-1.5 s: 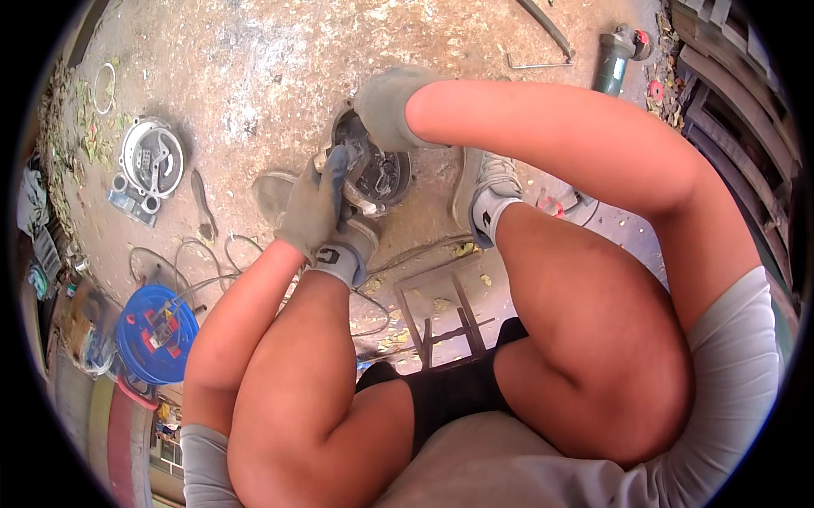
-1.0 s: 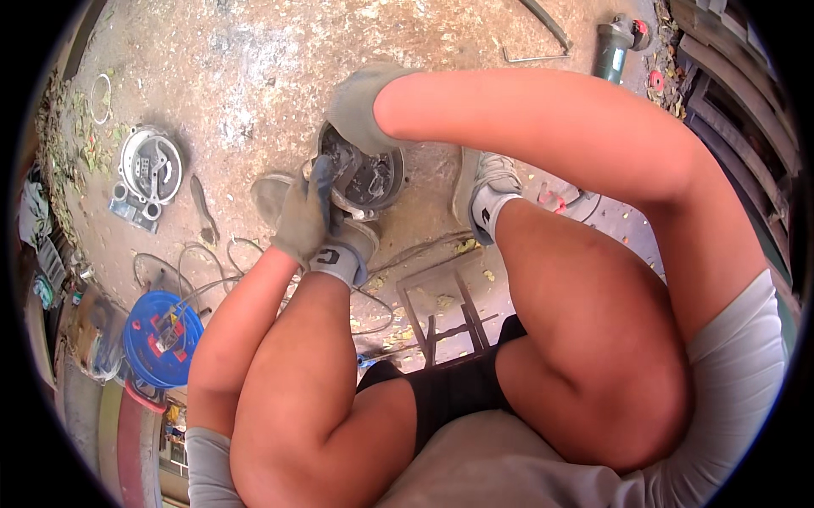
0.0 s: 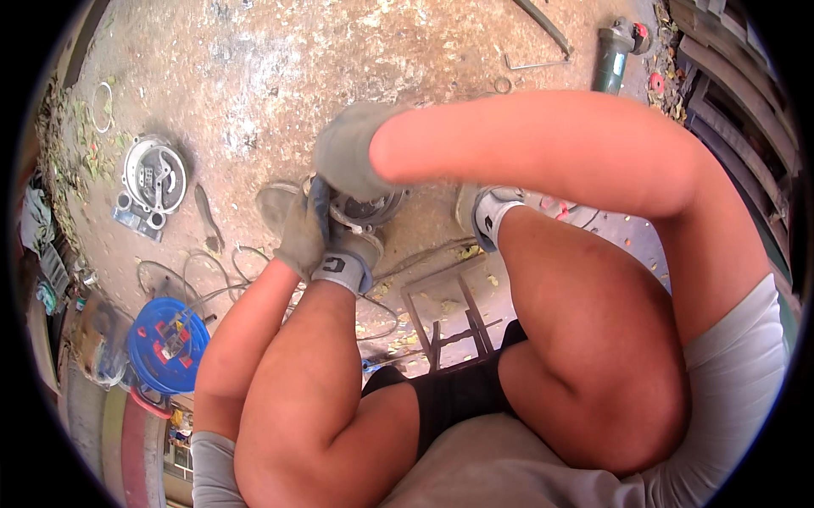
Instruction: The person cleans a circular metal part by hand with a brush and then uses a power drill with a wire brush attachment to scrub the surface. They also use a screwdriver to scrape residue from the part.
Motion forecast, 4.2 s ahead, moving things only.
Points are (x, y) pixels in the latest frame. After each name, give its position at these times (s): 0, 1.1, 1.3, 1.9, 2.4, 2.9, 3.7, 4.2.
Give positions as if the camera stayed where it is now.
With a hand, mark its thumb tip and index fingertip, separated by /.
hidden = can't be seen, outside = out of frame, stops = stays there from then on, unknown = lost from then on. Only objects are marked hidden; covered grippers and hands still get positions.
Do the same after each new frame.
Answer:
round metal pump housing: (364, 197) (344, 179) (346, 180) (344, 181) (348, 180) (319, 164) (190, 72) (307, 113)
flat metal scraper blade: hidden hidden hidden hidden (340, 158) (451, 106) (451, 104) (441, 96)
left hand: (321, 179)/(337, 180) (296, 184)/(328, 174) (301, 180)/(328, 177) (296, 187)/(319, 180) (310, 191)/(314, 187) (297, 176)/(283, 155) (169, 73)/(165, 54) (309, 156)/(323, 117)
right hand: (369, 170)/(365, 163) (371, 192)/(377, 178) (357, 204)/(362, 189) (362, 202)/(362, 194) (370, 168)/(385, 161) (458, 119)/(467, 127) (461, 120)/(468, 123) (453, 109)/(463, 118)

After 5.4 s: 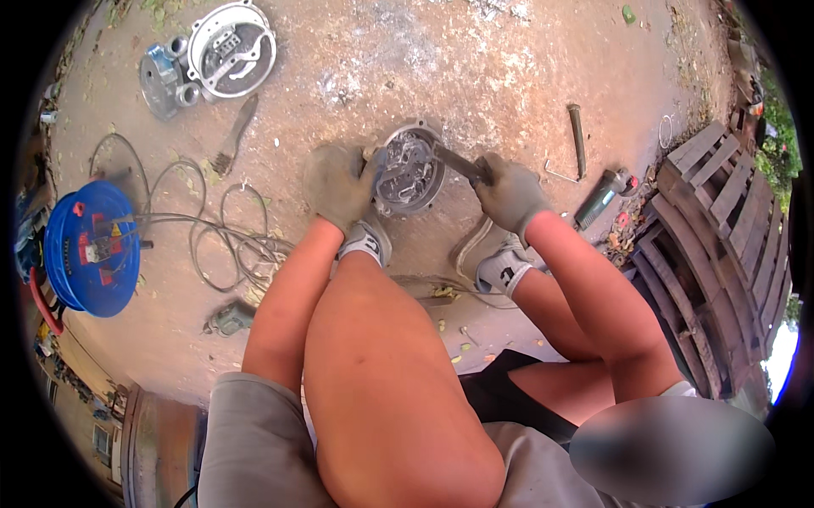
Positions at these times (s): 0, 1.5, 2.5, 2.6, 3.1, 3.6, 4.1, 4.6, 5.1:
round metal pump housing: (406, 169) (414, 172) (414, 169) (412, 168) (414, 171) (412, 170) (410, 172) (389, 173) (383, 175)
flat metal scraper blade: (459, 164) (452, 142) (435, 145) (432, 135) (449, 148) (440, 154) (442, 153) (437, 154) (421, 147)
left hand: (382, 155)/(363, 159) (401, 162)/(383, 148) (399, 156)/(380, 147) (396, 157)/(377, 145) (399, 157)/(381, 149) (396, 157)/(378, 146) (392, 160)/(375, 145) (357, 154)/(349, 149) (352, 154)/(345, 146)
right hand: (477, 181)/(482, 171) (476, 153)/(458, 142) (469, 152)/(463, 150) (464, 144)/(454, 137) (471, 156)/(462, 148) (475, 171)/(467, 162) (463, 172)/(468, 182) (471, 169)/(451, 162) (442, 163)/(431, 154)

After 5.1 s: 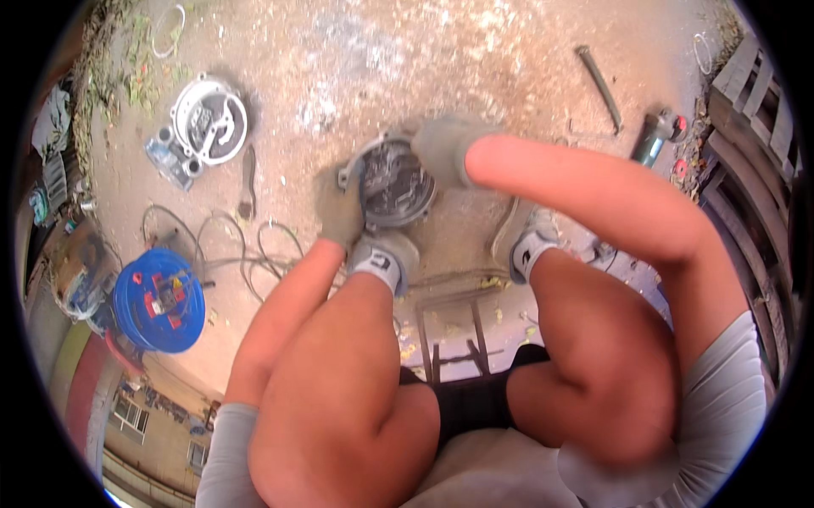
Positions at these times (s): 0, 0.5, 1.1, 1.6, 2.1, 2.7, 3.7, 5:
round metal pump housing: (393, 182) (394, 180) (396, 174) (397, 177) (395, 175) (395, 177) (411, 178) (425, 178)
flat metal scraper blade: (410, 150) (413, 150) (422, 153) (430, 156) (413, 143) (400, 152) (434, 142) (411, 137)
left hand: (355, 171)/(350, 163) (360, 166)/(354, 166) (364, 162)/(356, 161) (365, 164)/(356, 161) (362, 162)/(355, 160) (364, 164)/(353, 158) (382, 160)/(366, 157) (401, 161)/(377, 152)
right hand: (434, 161)/(424, 154) (442, 151)/(418, 141) (449, 170)/(420, 139) (454, 162)/(444, 150) (439, 159)/(439, 150) (435, 161)/(430, 152) (458, 148)/(448, 141) (458, 132)/(440, 133)

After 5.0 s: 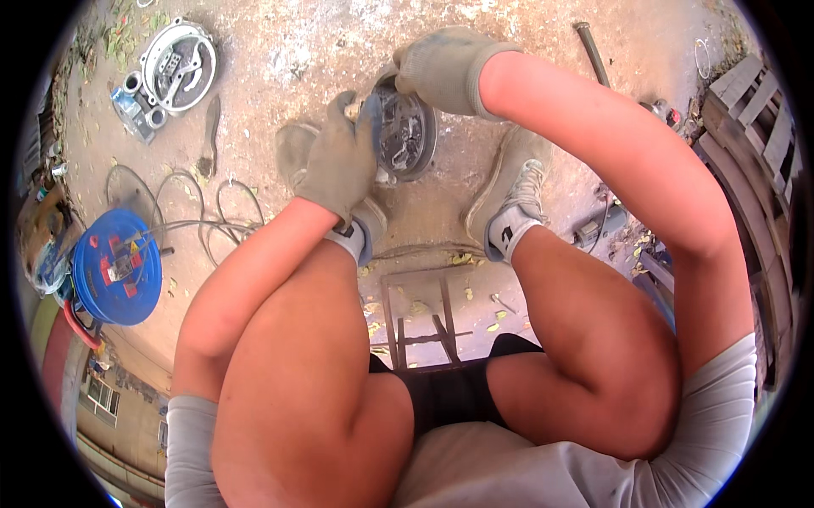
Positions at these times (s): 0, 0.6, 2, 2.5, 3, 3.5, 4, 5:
round metal pump housing: (399, 130) (399, 128) (395, 126) (396, 120) (394, 119) (366, 138) stops
flat metal scraper blade: (388, 84) (390, 83) (388, 84) (387, 81) (392, 76) (396, 93) (381, 81) (388, 110)
left hand: (374, 106)/(349, 100) (376, 111)/(348, 92) (366, 119)/(346, 98) (364, 123)/(354, 102) (356, 114)/(343, 97) (321, 124)/(321, 122) (330, 129)/(318, 120) (333, 129)/(320, 120)
right hand: (441, 81)/(420, 83) (430, 88)/(422, 88) (439, 73)/(420, 73) (432, 68)/(418, 75) (435, 74)/(419, 80) (428, 90)/(413, 81) (382, 72)/(385, 70) (450, 62)/(419, 89)

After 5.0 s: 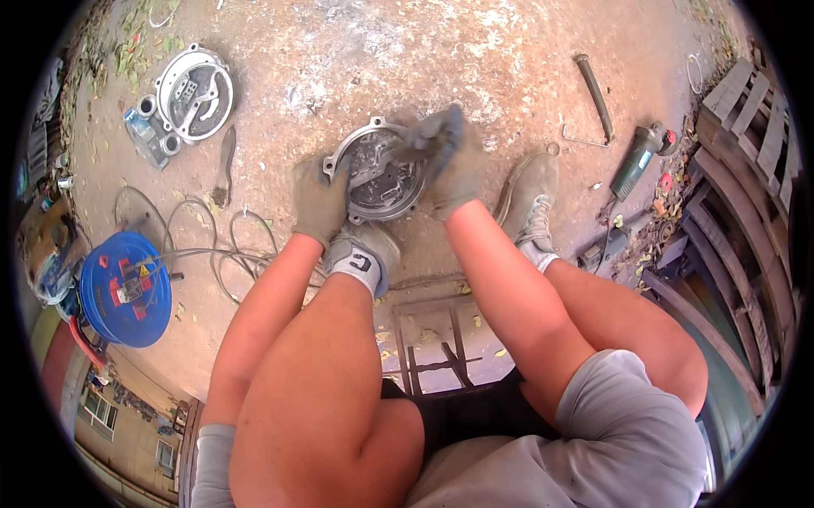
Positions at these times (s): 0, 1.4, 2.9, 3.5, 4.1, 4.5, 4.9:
flat metal scraper blade: (407, 151) (412, 144) (399, 146) (390, 157) (393, 159) (402, 146) (557, 43)
right hand: (466, 105)/(437, 131) (463, 109)/(437, 127) (408, 135)/(395, 148) (430, 110)/(411, 133) (419, 124)/(406, 133) (429, 103)/(419, 117) (576, 23)/(555, 52)

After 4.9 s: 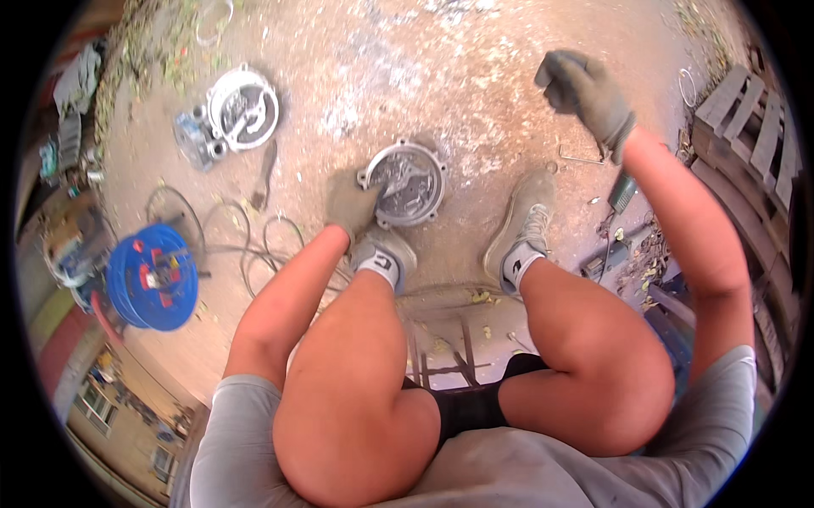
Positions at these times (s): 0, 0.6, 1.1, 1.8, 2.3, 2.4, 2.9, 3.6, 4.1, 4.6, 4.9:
round metal pump housing: (403, 183) (412, 179) (419, 193) (358, 35) (358, 30) (359, 27) (407, 78) (453, 184) (454, 180) (419, 127) (426, 140)
flat metal scraper blade: (544, 76) (562, 158) (558, 152) (553, 111) (543, 108) (549, 108) (543, 113) (560, 108) stops
left hand: (388, 183)/(371, 174) (393, 175)/(403, 173) (390, 184)/(394, 184) (346, 64)/(348, 30) (343, 43)/(345, 21) (340, 35)/(339, 15) (377, 94)/(387, 65) (394, 123)/(408, 118) (420, 164)/(422, 150) (404, 134)/(379, 122) (406, 145)/(388, 132)
right hand: (558, 59)/(544, 84) (578, 116)/(561, 128) (570, 110)/(554, 122) (552, 104)/(551, 112) (546, 100)/(541, 111) (552, 104)/(545, 114) (544, 110)/(544, 118) (509, 123)/(486, 129) (492, 113)/(488, 103) (450, 146)/(476, 156) (482, 184)/(464, 178)

